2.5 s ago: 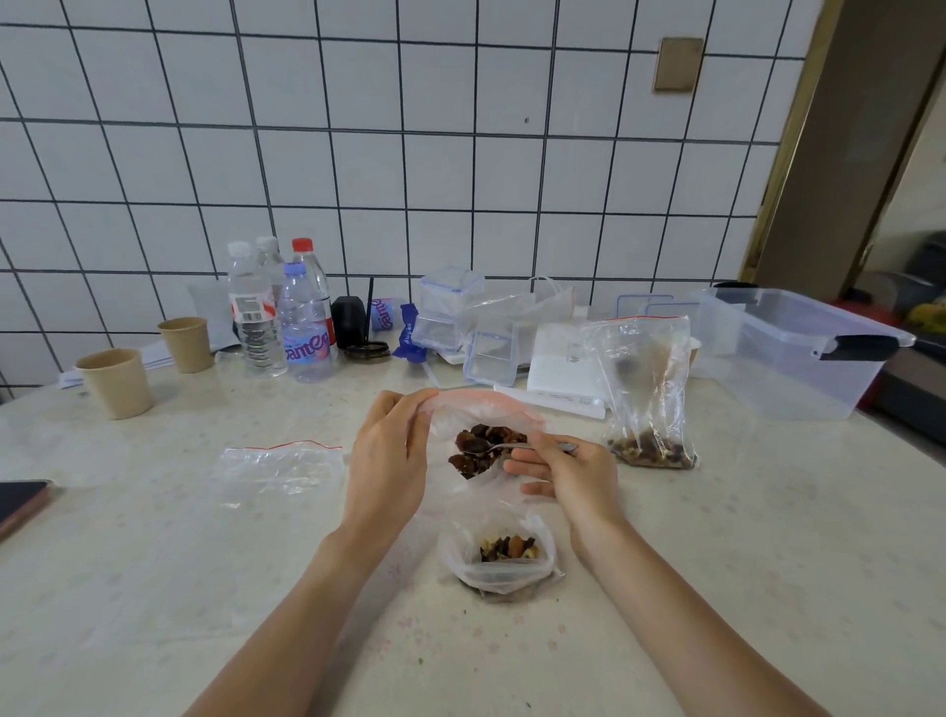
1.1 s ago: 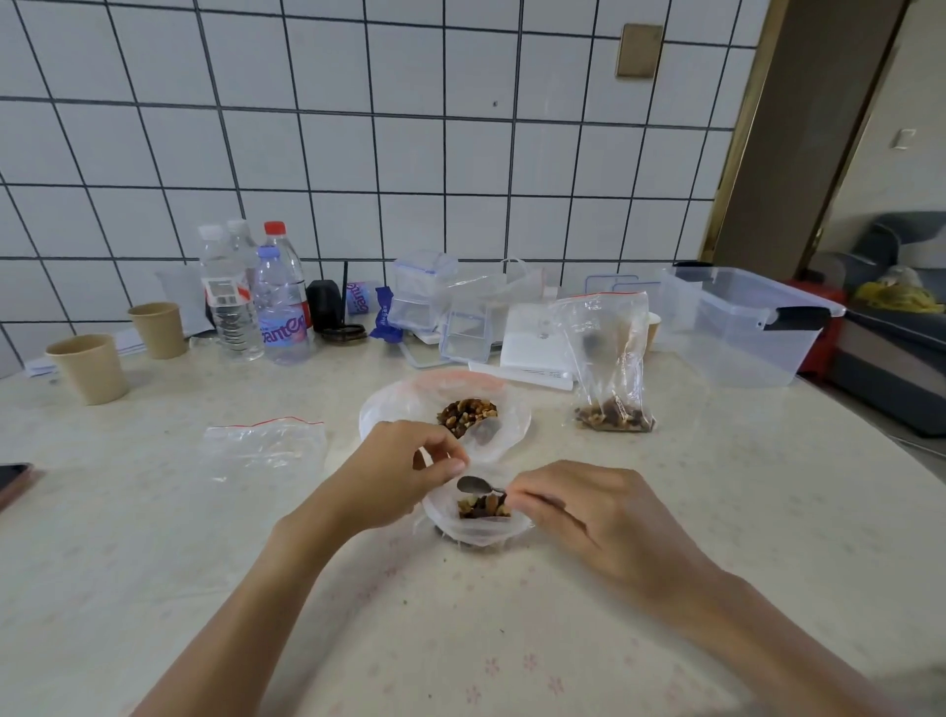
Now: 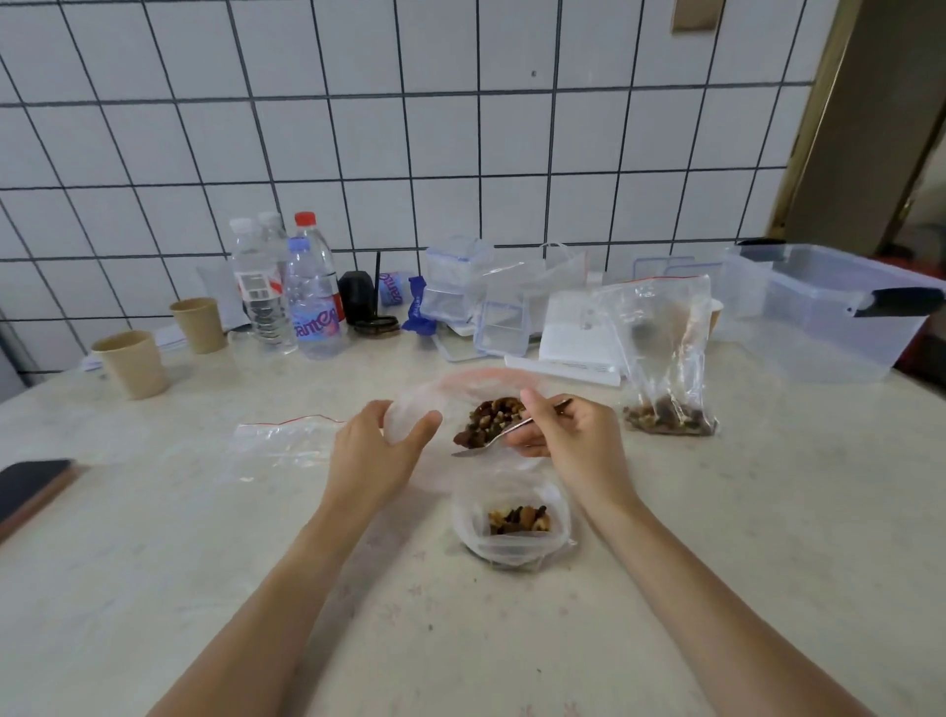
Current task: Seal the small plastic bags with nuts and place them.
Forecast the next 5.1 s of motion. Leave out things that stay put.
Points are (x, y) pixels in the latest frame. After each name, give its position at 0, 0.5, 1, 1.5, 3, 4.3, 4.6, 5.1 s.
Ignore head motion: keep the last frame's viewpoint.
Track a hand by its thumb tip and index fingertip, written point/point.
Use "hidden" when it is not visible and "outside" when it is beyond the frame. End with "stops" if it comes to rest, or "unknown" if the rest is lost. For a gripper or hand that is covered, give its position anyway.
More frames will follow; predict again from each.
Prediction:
metal spoon: (510, 429) (514, 431) (515, 428) (504, 429) (583, 496) (524, 400) (549, 411) (546, 408)
pink bowl lined with a plastic bag of mixed nuts: (470, 420) (477, 422) (477, 421) (476, 421) (479, 426) stops
left hand: (433, 409)/(405, 419) (440, 408)/(442, 414) (430, 394)/(444, 404) (430, 399)/(448, 388) (475, 492)/(468, 504) (516, 388)/(519, 362) (494, 353)/(480, 373) (473, 367)/(455, 390)
right hand: (525, 391)/(522, 426) (527, 401)/(524, 427) (522, 412)/(516, 423) (522, 409)/(512, 425) (609, 466)/(597, 488) (534, 363)/(529, 399) (551, 375)/(557, 412) (560, 373)/(561, 403)

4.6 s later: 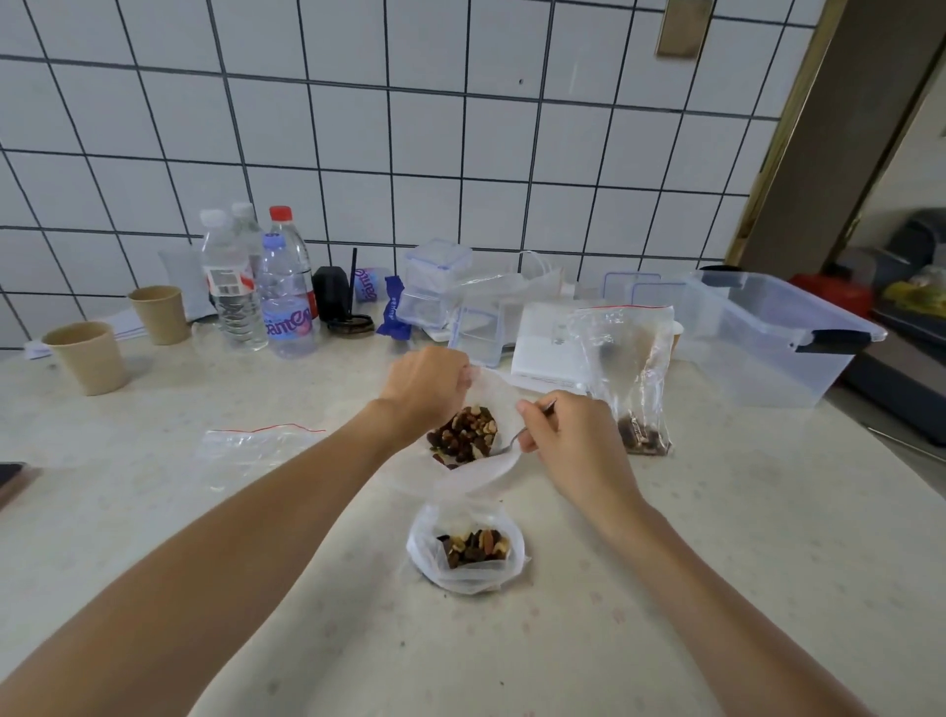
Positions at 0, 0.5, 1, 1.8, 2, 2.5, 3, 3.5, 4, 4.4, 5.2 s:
metal spoon: (520, 433) (518, 432) (511, 432) (512, 435) (510, 427) (552, 455) (523, 533) (495, 547) (519, 447) (496, 452) (476, 444)
left hand: (470, 367)/(455, 386) (448, 381)/(430, 402) (467, 387)/(448, 408) (458, 375)/(454, 378) (461, 376)/(453, 370) (451, 437)/(444, 436) (450, 495)/(450, 515) (432, 500)/(434, 513) (410, 418)/(367, 410) (413, 431)/(394, 420) (416, 444)/(426, 419)
right hand: (524, 400)/(527, 434) (533, 400)/(533, 427) (519, 403)/(514, 428) (540, 419)/(521, 430) (537, 411)/(518, 425) (588, 431)/(567, 449) (542, 509)/(523, 526) (535, 560)/(516, 545) (569, 417)/(539, 441) (508, 421)/(488, 451) (506, 415)/(489, 436)

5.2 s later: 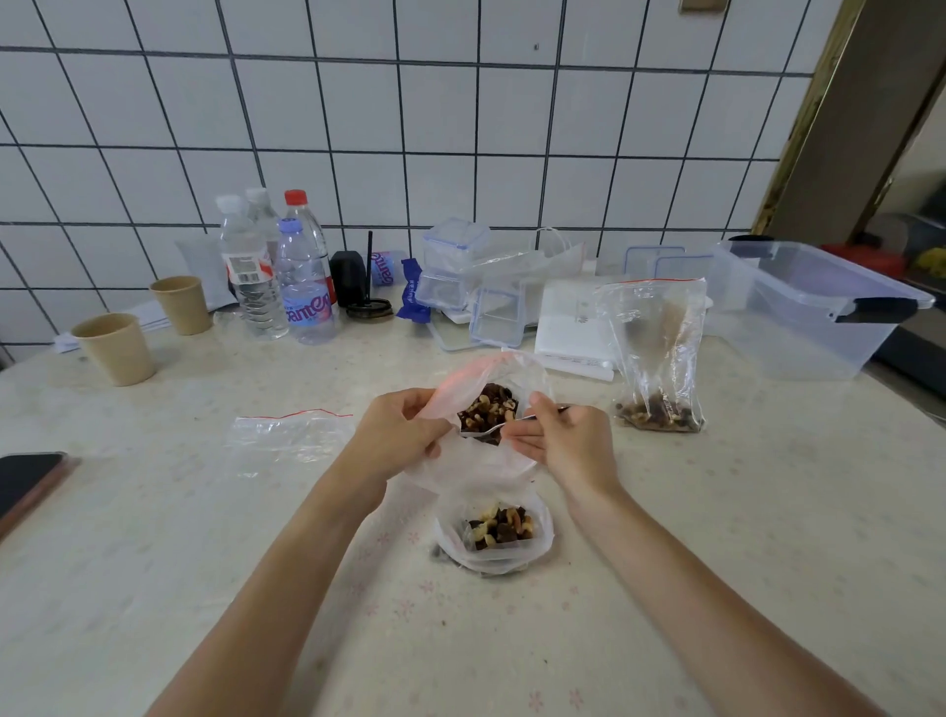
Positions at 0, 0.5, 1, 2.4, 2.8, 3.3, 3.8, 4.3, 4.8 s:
metal spoon: (506, 424) (523, 419) (530, 402) (564, 478) (540, 420) (524, 438) (522, 428) stops
left hand: (445, 426)/(454, 400) (424, 382)/(425, 383) (424, 388)/(402, 363) (456, 476)/(450, 496) (431, 411)/(380, 386) (477, 445)/(421, 402) (459, 466)/(435, 409) (466, 463)/(443, 409) (422, 406)/(418, 380)
right hand: (535, 395)/(518, 416) (549, 400)/(526, 415) (567, 380)/(543, 396) (609, 454)/(582, 472) (583, 386)/(556, 414) (539, 408)/(525, 441) (544, 396)/(525, 429) (539, 401)/(525, 421) (538, 411)/(521, 425)

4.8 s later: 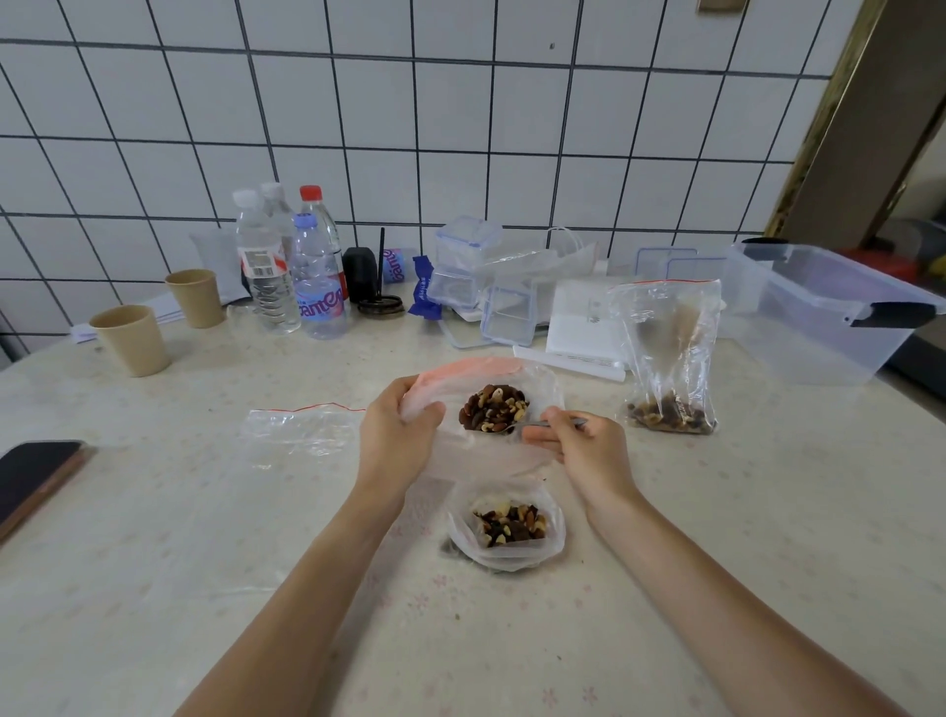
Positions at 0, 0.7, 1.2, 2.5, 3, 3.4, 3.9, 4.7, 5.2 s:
metal spoon: (535, 424) (551, 397) (590, 492) (538, 434) (542, 448) stops
small clear zip bag with nuts: (507, 526) (507, 526) (507, 526) (512, 523) (518, 522) (512, 522) (513, 513) (519, 511) (531, 492)
pink bowl lined with a plastic bag of mixed nuts: (483, 411) (525, 436) stops
left hand: (435, 402)/(431, 375) (437, 399)/(396, 369) (486, 471)/(471, 503) (477, 472)/(478, 491) (483, 481)/(482, 483) (486, 504)/(477, 483) (483, 479)/(460, 511) (479, 476)/(474, 504) (492, 467)/(495, 471)
right hand: (551, 409)/(534, 422) (585, 381)/(565, 393) (631, 463)/(607, 484) (571, 413)/(567, 452) (582, 461)/(578, 494) (549, 508)/(572, 526) (546, 483)/(555, 512) (562, 481)/(576, 502) (579, 478)/(588, 489)

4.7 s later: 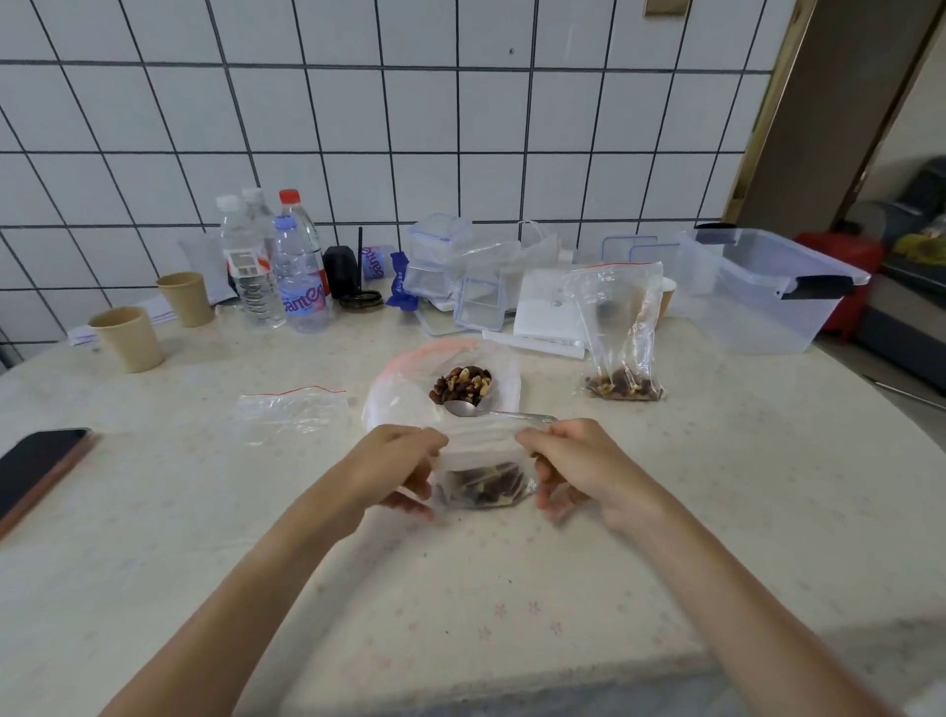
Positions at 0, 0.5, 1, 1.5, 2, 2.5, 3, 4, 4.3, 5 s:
small clear zip bag with nuts: (482, 470) (490, 451) (483, 460) (479, 458) (475, 459) (491, 455) (493, 438) (490, 439) (489, 446) (492, 448)
left hand: (443, 439)/(440, 463) (449, 426)/(456, 433) (430, 433)/(431, 462) (451, 432)/(441, 444) (422, 423)/(418, 444) (438, 411)/(426, 411) (465, 388)/(470, 408) (467, 379)/(467, 390) (431, 383)/(440, 379) (461, 427)/(481, 399)
right hand: (516, 441)/(528, 458) (528, 436)/(536, 444) (525, 439)/(531, 457) (513, 441)/(527, 450) (519, 433)/(519, 433) (544, 419)/(543, 412) (520, 410)/(520, 428) (537, 377)/(529, 384) (553, 390)/(553, 382) (526, 420)/(511, 395)

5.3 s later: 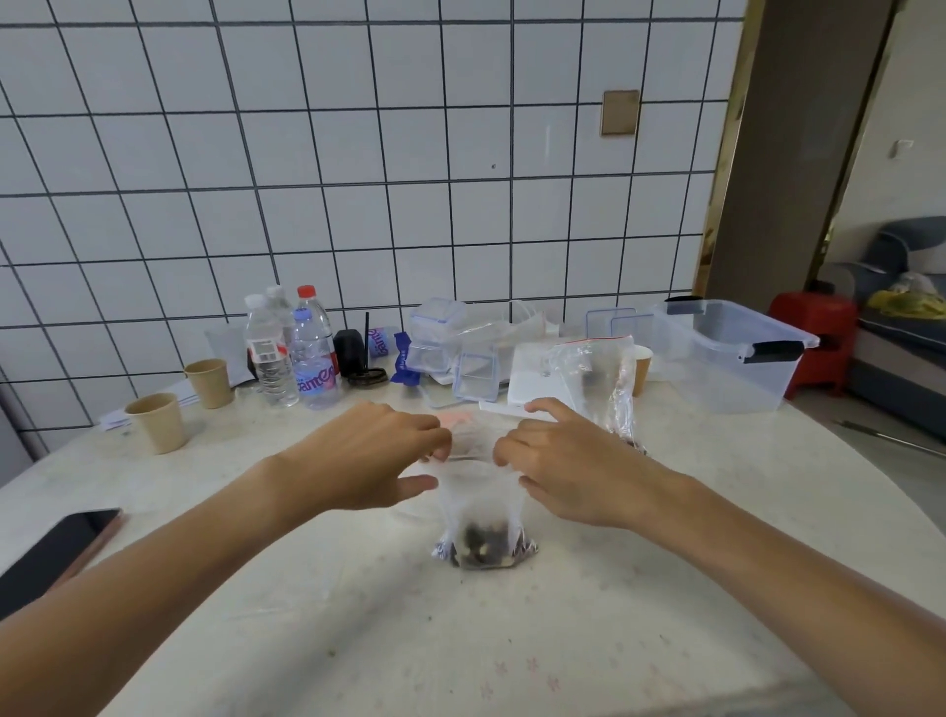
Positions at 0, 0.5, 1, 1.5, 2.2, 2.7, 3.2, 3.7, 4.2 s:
left hand: (445, 481)/(447, 455) (459, 460)/(430, 471) (451, 442)/(443, 454) (467, 472)/(430, 471) (466, 453)/(441, 463) (470, 483)/(458, 438) (456, 457)/(434, 448) (439, 483)/(420, 410) (474, 513)/(471, 530)
right hand: (522, 465)/(495, 457) (492, 456)/(507, 455) (492, 441)/(500, 451) (480, 447)/(484, 462) (488, 500)/(526, 477) (484, 462)/(486, 463) (511, 464)/(539, 442) (524, 466)/(539, 418) (507, 517)/(496, 537)

